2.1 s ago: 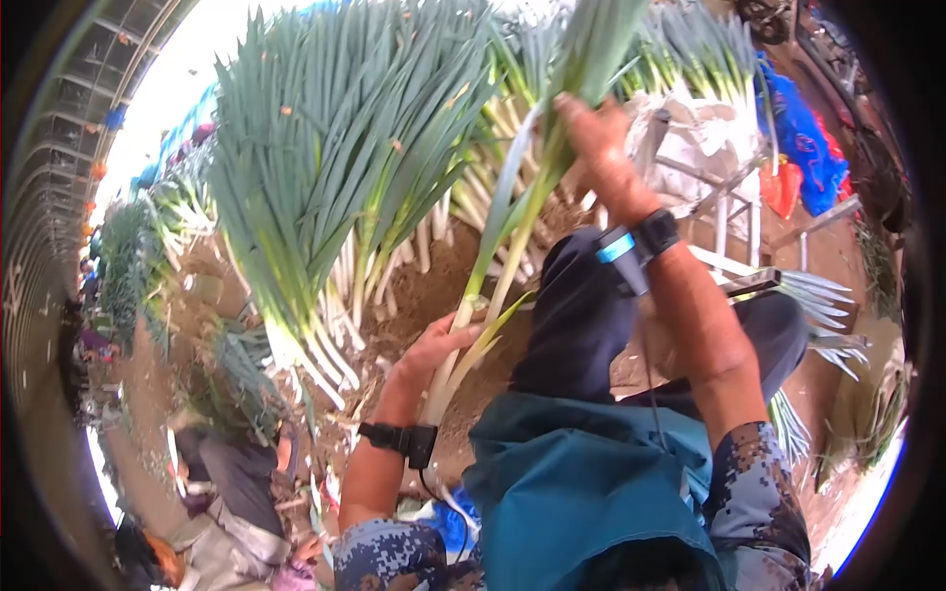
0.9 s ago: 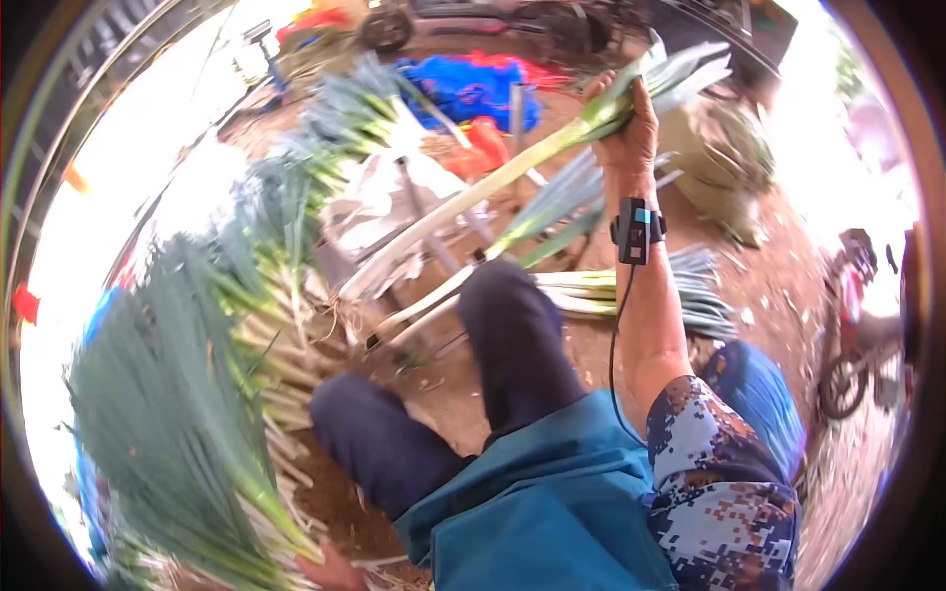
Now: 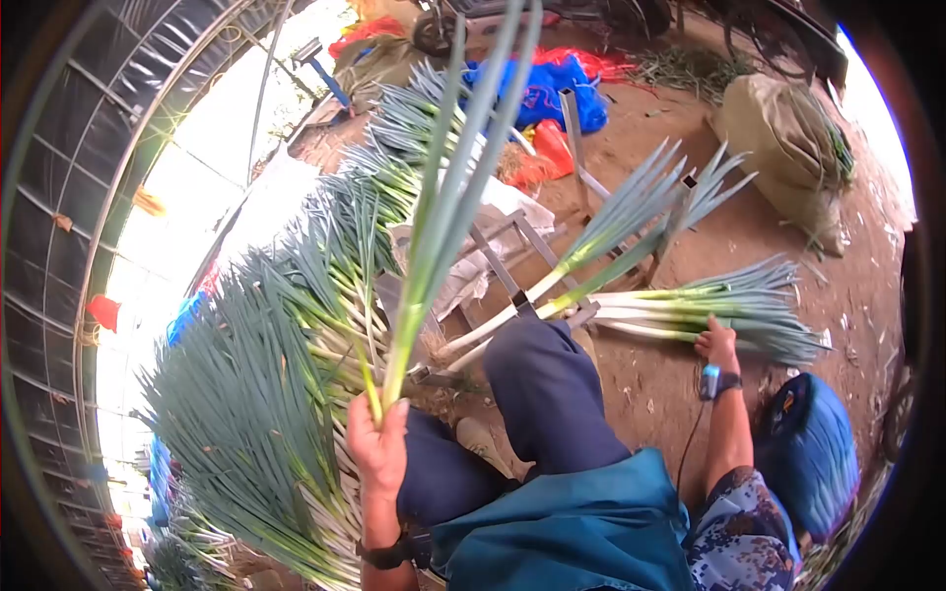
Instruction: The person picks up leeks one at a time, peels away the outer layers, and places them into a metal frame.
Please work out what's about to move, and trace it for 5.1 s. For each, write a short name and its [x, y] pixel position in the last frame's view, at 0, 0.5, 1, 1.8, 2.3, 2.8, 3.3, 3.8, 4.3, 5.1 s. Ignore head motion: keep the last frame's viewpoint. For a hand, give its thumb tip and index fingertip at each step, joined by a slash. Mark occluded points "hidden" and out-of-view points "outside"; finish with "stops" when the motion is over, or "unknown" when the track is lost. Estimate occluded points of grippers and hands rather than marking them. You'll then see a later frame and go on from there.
thick curved leek: [408, 325] [556, 296] [537, 307] [509, 332] [467, 303] [414, 272] [380, 311] [392, 270] [440, 194] [457, 172]
thin pale leek outer layer: [370, 381] [519, 314] [483, 321] [529, 304] [477, 319] [449, 313] [392, 346] [316, 380] [323, 328] [363, 191]
left hand: [401, 403]/[385, 394] [498, 390]/[467, 351] [418, 442]/[428, 438] [422, 461]/[404, 442] [421, 475]/[432, 466] [435, 474]/[423, 472] [393, 475]/[374, 467] [310, 474]/[315, 461] [315, 383]/[321, 375] [332, 214]/[336, 218]
right hand: [712, 313]/[709, 321] [567, 278]/[558, 278] [558, 269]/[565, 274] [523, 273]/[530, 280] [457, 258]/[467, 261] [403, 356]/[414, 348] [372, 353]/[378, 344] [393, 312]/[397, 304] [435, 261]/[442, 245] [440, 233]/[446, 225]

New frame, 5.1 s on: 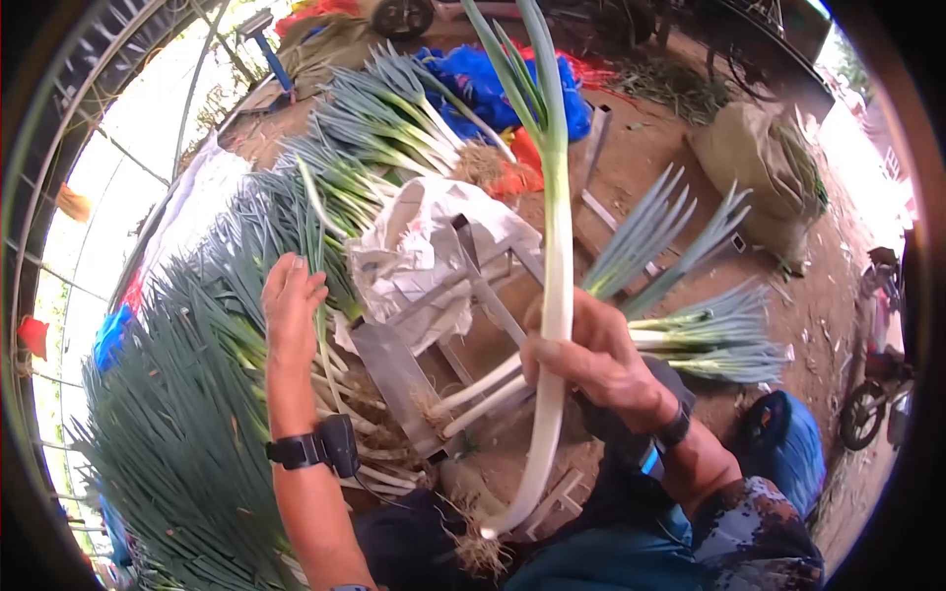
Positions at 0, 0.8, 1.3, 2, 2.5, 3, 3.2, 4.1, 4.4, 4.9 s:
thick curved leek: [559, 244] [815, 318] [673, 336] hidden hidden hidden hidden hidden hidden hidden
thin pale leek outer layer: [315, 199] hidden hidden [348, 222] stops
slender leek with bent stem: [318, 346] [318, 346] [318, 346] [318, 346] [311, 340] [285, 347] [225, 323] hidden hidden hidden
left hand: [295, 258]/[296, 257] [329, 516]/[328, 498] [391, 571]/[393, 564] [371, 478]/[377, 475] [344, 414]/[344, 418] [281, 405]/[296, 400] [200, 398]/[219, 378] [391, 379]/[391, 387] [412, 386]/[409, 387] [417, 380]/[413, 383]
right hand: [539, 351]/[530, 324] [837, 298]/[830, 296] [700, 344]/[697, 345] [722, 298]/[707, 302] [462, 428]/[449, 415] [424, 455]/[412, 442] [443, 467]/[433, 453] [476, 434]/[468, 424] [461, 438]/[452, 424] [468, 442]/[459, 428]

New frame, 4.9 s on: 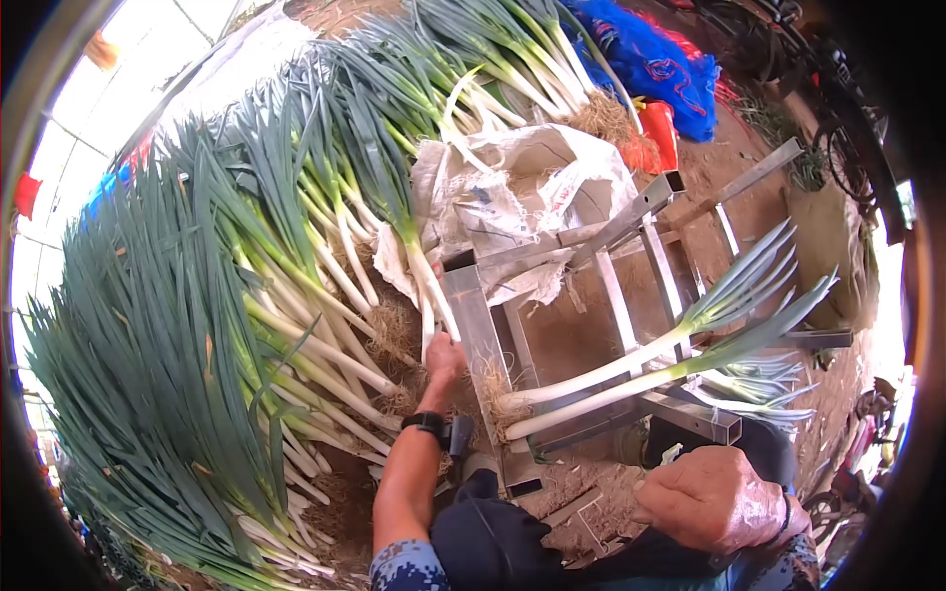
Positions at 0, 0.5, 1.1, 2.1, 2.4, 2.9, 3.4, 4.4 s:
pair of leeks: [411, 248] [408, 241] [406, 176] [449, 222] stops
slim straight leek: [313, 288] [313, 288] [313, 288] [303, 282] [319, 285] [253, 286] [429, 537] [863, 128]
left hand: [462, 341]/[453, 340] [446, 339]/[427, 334] [429, 313]/[416, 267] [374, 331]/[377, 335] [384, 327]/[381, 329] [316, 361]/[318, 357] outside outside
right hand: [645, 512]/[649, 496] [648, 512]/[655, 488] [650, 539]/[652, 516] [626, 538]/[621, 511] [637, 527]/[630, 495] [639, 542]/[641, 522] [419, 519]/[414, 496] [811, 140]/[747, 51]

